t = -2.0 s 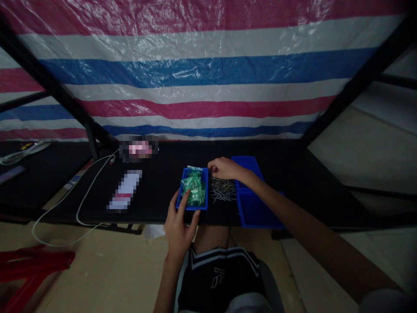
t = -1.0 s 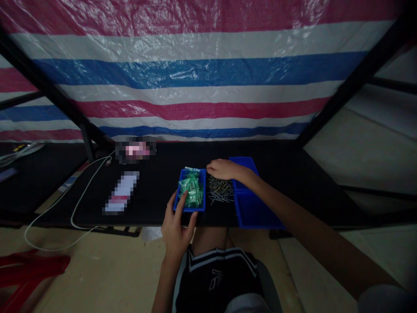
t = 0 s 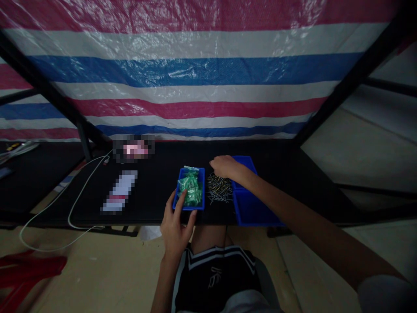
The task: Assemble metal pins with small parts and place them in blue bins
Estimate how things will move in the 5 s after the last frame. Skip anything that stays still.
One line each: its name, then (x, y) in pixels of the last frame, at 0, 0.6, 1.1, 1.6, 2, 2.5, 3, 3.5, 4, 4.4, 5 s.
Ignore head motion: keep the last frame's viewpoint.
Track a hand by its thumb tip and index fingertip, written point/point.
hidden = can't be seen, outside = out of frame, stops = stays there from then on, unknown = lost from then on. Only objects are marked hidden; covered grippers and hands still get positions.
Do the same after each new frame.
bunch of green plastic packets: (190, 187) (190, 187) (190, 187) (190, 187) (190, 187) (190, 187) (190, 187) (190, 187) (190, 187) (190, 187) (195, 196)
left hand: (193, 208)/(185, 191) (193, 208)/(185, 191) (193, 208)/(185, 191) (193, 208)/(185, 191) (192, 208)/(185, 191) (192, 208)/(184, 191) (188, 208)/(179, 190) (188, 208)/(180, 190) (184, 193)/(181, 182) (202, 182)/(195, 179) (204, 178)/(200, 180)
right hand: (215, 170)/(213, 172) (216, 173)/(212, 178) (222, 157)/(220, 160) (235, 179)/(235, 186) (232, 179)/(232, 187) (236, 177)/(232, 181) (268, 215)/(266, 203) (252, 219)/(252, 211) unknown

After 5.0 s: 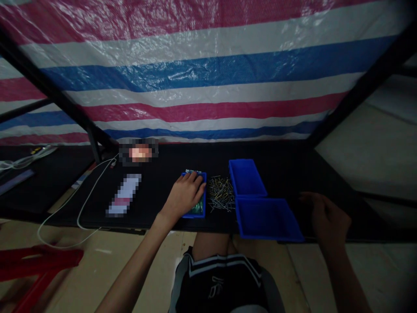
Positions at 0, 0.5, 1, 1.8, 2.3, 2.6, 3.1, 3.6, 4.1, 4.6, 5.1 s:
bunch of green plastic packets: (196, 203) (194, 203) (194, 203) (193, 199) (224, 187) (226, 191) (224, 188) (222, 187) (223, 187) (221, 190) (221, 190)
left hand: (205, 184)/(202, 185) (207, 179)/(202, 183) (206, 180)/(201, 184) (201, 167)/(196, 175) (231, 156)/(226, 166) (235, 163)/(230, 172) (232, 163)/(228, 171) (231, 163)/(227, 170) (231, 161)/(225, 170) (237, 168)/(230, 169) (198, 183)/(200, 177)

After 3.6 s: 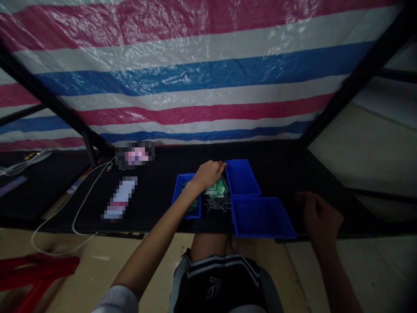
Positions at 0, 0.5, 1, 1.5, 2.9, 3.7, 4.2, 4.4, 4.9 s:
bunch of green plastic packets: (192, 204) (192, 204) (192, 204) (192, 204) (194, 198) (193, 177) (204, 224) (213, 234) (204, 248)
left hand: (226, 164)/(222, 171) (226, 162)/(220, 171) (231, 169)/(224, 170) (192, 185)/(195, 178) (190, 205)/(199, 191) (200, 180)/(197, 174) (205, 210)/(200, 211) (212, 226)/(208, 223) (196, 236)/(199, 227)
right hand: (307, 194)/(297, 194) (308, 194)/(296, 194) (308, 194)/(297, 194) (308, 194)/(297, 194) (308, 195)/(298, 194) (309, 195)/(298, 195) (302, 232)/(290, 210) (226, 254)/(228, 215) (212, 255)/(209, 232)

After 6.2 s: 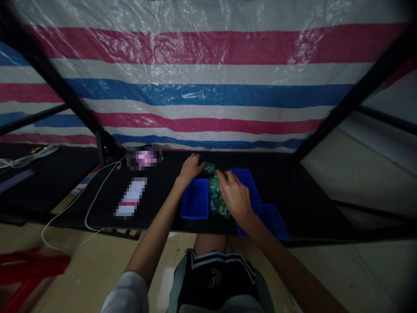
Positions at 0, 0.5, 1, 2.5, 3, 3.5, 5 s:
small dark green packet: (209, 168) (209, 159) (208, 168) (220, 173) stops
left hand: (204, 163)/(202, 160) (206, 159)/(204, 160) (205, 167)/(204, 163) (209, 180)/(212, 178) (213, 179)/(214, 177) (187, 212)/(197, 213) (165, 212)/(163, 213)
right hand: (223, 183)/(216, 172) (219, 188)/(217, 179) (217, 193)/(218, 184) unknown

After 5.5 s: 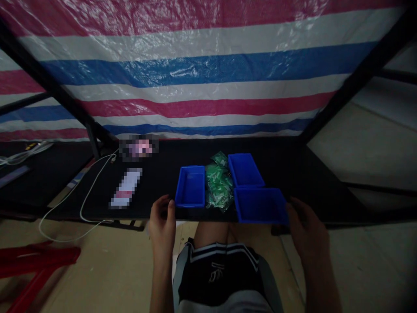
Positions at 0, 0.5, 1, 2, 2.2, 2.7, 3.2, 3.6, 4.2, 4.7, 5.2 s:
green zip packet of small parts: hidden hidden hidden (219, 182) (217, 208) (216, 208) (220, 209) (223, 214) (220, 208) (217, 204) (188, 188)
left hand: (173, 199)/(168, 196) (170, 201)/(168, 197) (179, 199)/(180, 197) (181, 204)/(185, 200) (203, 207)/(206, 211) (210, 210)/(208, 226) (216, 209)/(214, 217) (214, 211)/(217, 209) (211, 212)/(210, 210) (213, 211)/(212, 208) (188, 200)/(187, 191)
right hand: (287, 204)/(290, 199) (292, 201)/(291, 194) (227, 187)/(224, 181) (224, 178)/(222, 176) (228, 205)/(229, 205) (223, 213)/(224, 224) (231, 209)/(230, 213) (238, 208)/(233, 209) (232, 211)/(229, 210) (230, 212)/(223, 212) (258, 203)/(249, 200)

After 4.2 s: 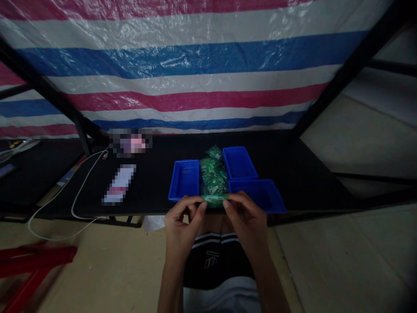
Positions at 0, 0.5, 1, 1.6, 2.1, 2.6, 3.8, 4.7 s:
green zip packet of small parts: (214, 200) (211, 197) (183, 182) (187, 174) stops
green zip packet of small parts: hidden hidden hidden hidden hidden hidden (210, 186) (206, 198)
left hand: (205, 203)/(204, 201) (206, 203)/(206, 200) (181, 193)/(180, 185) (182, 191)/(186, 190) (181, 192)/(185, 190) (182, 191)/(185, 190) (194, 194)/(198, 188) (199, 198)/(196, 187)
right hand: (225, 202)/(223, 201) (223, 203)/(216, 203) (250, 193)/(242, 190) (250, 184)/(246, 174) (249, 182)/(244, 176) (248, 182)/(245, 176) (221, 179)/(221, 182) (215, 200)/(216, 190)

